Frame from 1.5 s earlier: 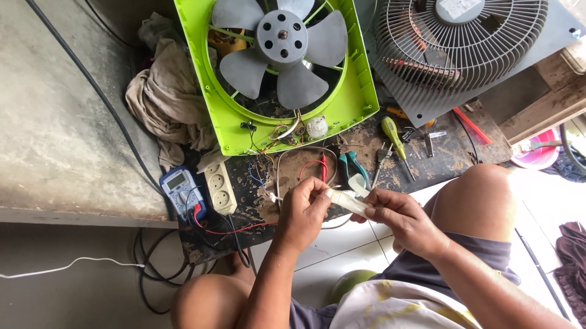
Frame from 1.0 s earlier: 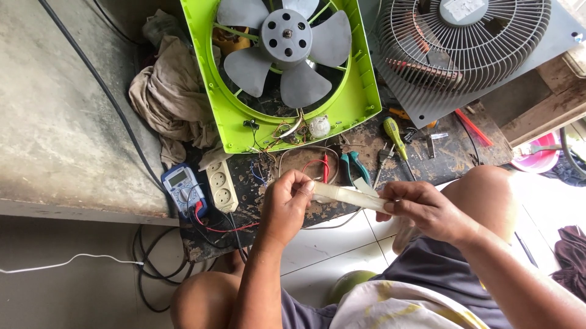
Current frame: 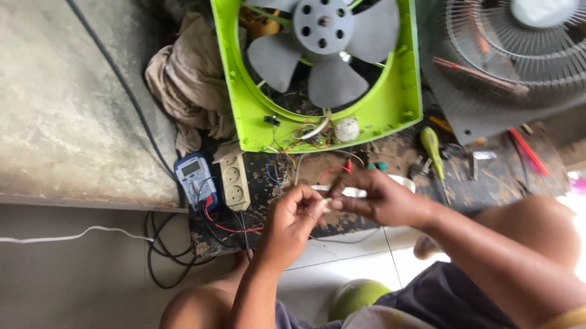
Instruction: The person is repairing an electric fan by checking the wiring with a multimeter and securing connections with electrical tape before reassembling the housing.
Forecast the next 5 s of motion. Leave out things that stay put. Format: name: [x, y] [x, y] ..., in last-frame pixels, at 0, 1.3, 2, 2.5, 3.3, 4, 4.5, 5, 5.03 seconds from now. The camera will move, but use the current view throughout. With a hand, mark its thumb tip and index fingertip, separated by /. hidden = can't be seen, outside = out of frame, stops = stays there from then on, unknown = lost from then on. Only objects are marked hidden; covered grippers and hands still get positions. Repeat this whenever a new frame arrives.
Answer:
cream tape strip: [353, 193] [329, 182] [317, 177] [322, 178] [324, 174] [321, 176] [301, 181] [306, 185] [307, 185]
left hand: [322, 202]/[324, 204] [328, 187]/[329, 182] [301, 177]/[303, 173] [310, 181]/[309, 177] [310, 173]/[316, 173] [290, 170]/[295, 170] [212, 173]/[213, 171] [189, 184]/[194, 188] [190, 184]/[194, 187]
right hand: [330, 208]/[328, 206] [338, 187]/[338, 192] [339, 183]/[336, 180] [338, 187]/[338, 177] [338, 184]/[351, 189] [350, 189]/[355, 200] [381, 192]/[393, 203] [410, 189]/[425, 200] [410, 188]/[425, 198]

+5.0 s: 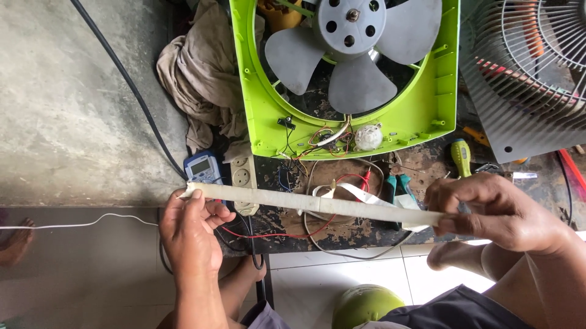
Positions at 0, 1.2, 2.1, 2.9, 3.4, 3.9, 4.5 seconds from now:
cream tape strip: [320, 206] [320, 190] [317, 207] [336, 205] [352, 194] [357, 191] [360, 191]
thin yellow and brown fan wires: [302, 159] [302, 159] [302, 159] [302, 159] [302, 159] [304, 152] [325, 151]
left hand: [198, 192]/[202, 195] [261, 229]/[274, 220] [238, 220]/[238, 189] [339, 239]/[338, 226] [313, 188]/[303, 176] [299, 175]/[307, 159] [322, 164]/[331, 160]
right hand: [440, 225]/[455, 236] [378, 207]/[366, 188] [369, 207]/[367, 214] [348, 231]/[346, 235] [360, 199]/[363, 196] [361, 192]/[363, 192] [362, 173]/[362, 174]

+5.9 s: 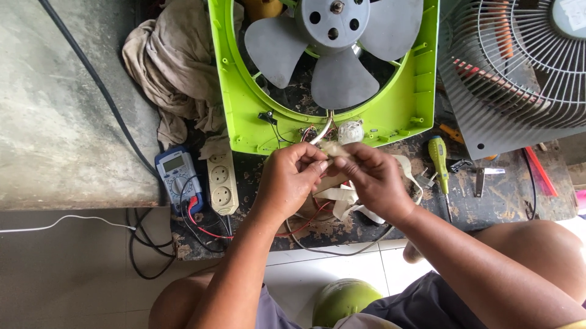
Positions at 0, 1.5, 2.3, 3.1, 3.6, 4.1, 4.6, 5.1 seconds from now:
left hand: [324, 164]/[326, 161] [324, 164]/[319, 145] [320, 164]/[326, 163] [317, 161]/[317, 162] [324, 173]/[321, 169] [326, 179]/[333, 161] [327, 175]/[328, 155] [318, 164]/[330, 162]
right hand: [332, 158]/[330, 158] [328, 168]/[326, 164] [326, 170]/[322, 165] [325, 178]/[323, 159] [329, 173]/[324, 164] [341, 158]/[337, 155] [334, 163]/[332, 161] [334, 171]/[331, 174]

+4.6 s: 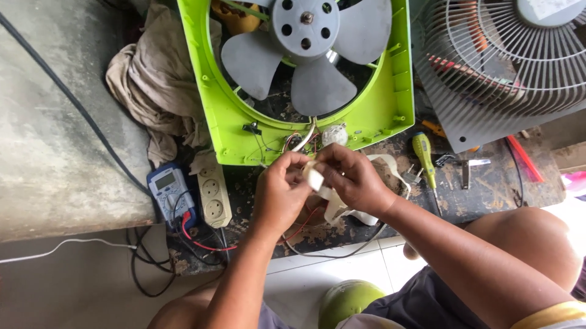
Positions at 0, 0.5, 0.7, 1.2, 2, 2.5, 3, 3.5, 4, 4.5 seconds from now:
cream tape strip: [326, 192] [322, 196] [330, 197] [326, 202] [328, 197] [328, 198] [331, 200] [330, 204] [334, 212] [334, 213]
left hand: [313, 180]/[312, 161] [303, 170]/[315, 167] [306, 178]/[311, 170] [304, 182]/[307, 173] [301, 176]/[309, 167] [303, 177]/[314, 165] [302, 175]/[312, 165] [306, 176]/[308, 175] stops
right hand: [318, 167]/[316, 166] [317, 176]/[314, 180] [316, 175]/[313, 174] [313, 176]/[312, 173] [310, 171]/[313, 164] [313, 177]/[317, 175] [315, 177]/[315, 175] [316, 178]/[315, 179] [312, 186]/[309, 183] [313, 187]/[308, 186]

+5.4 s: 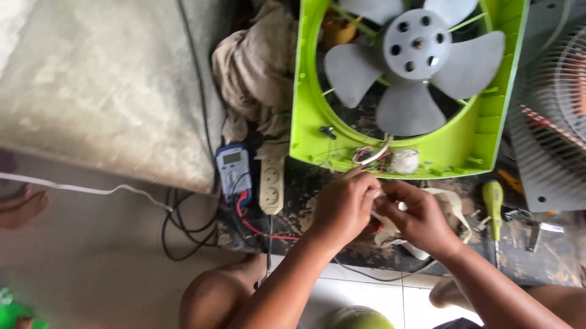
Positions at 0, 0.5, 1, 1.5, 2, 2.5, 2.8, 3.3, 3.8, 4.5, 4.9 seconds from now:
cream tape strip: [390, 230] [392, 230] [391, 231] [393, 219] [395, 221] [394, 220] [394, 223] [436, 201] [391, 233] [383, 236] [390, 235]
thin yellow and brown fan wires: [368, 167] [366, 163] [361, 161] [345, 173] [346, 172] [351, 174] [355, 172] [346, 182] [359, 188] [355, 188] [353, 184]
left hand: [374, 194]/[377, 193] [378, 193]/[379, 196] [375, 189]/[381, 179] [325, 166]/[333, 155] [320, 189]/[330, 171] [331, 186]/[340, 175] [323, 187]/[340, 173] [374, 200]/[369, 213] [375, 199]/[374, 209] [356, 211]/[363, 206] [359, 211]/[360, 213]
right hand: [373, 204]/[371, 195] [387, 203]/[379, 196] [389, 201]/[386, 193] [386, 192]/[385, 200] [390, 190]/[388, 188] [396, 183]/[395, 193] [390, 188]/[388, 196] [363, 221]/[355, 208] [384, 210]/[376, 202] [378, 205]/[375, 199] [377, 191]/[375, 202]

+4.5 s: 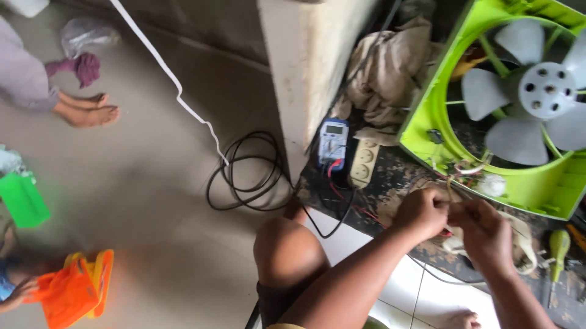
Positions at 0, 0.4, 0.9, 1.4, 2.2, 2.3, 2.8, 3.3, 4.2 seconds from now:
cream tape strip: [458, 239] [461, 242] [510, 231] [513, 232] [460, 228] [476, 232] [461, 232] [446, 229] [461, 232]
thin yellow and brown fan wires: [451, 188] [446, 186] [447, 187] [452, 190] [427, 179] [433, 176] [429, 175] [417, 179] [430, 181]
left hand: [446, 207]/[449, 207] [444, 210]/[441, 214] [439, 212]/[441, 211] [446, 205]/[443, 210] [430, 200]/[427, 203] [433, 197]/[432, 203] [428, 198]/[425, 199] [420, 203]/[417, 210] [433, 207]/[431, 211]
right hand: [456, 214]/[454, 208] [454, 203]/[447, 213] [448, 207]/[446, 223] [447, 213]/[440, 211] [480, 224]/[481, 224] [529, 235]/[529, 231] outside outside outside

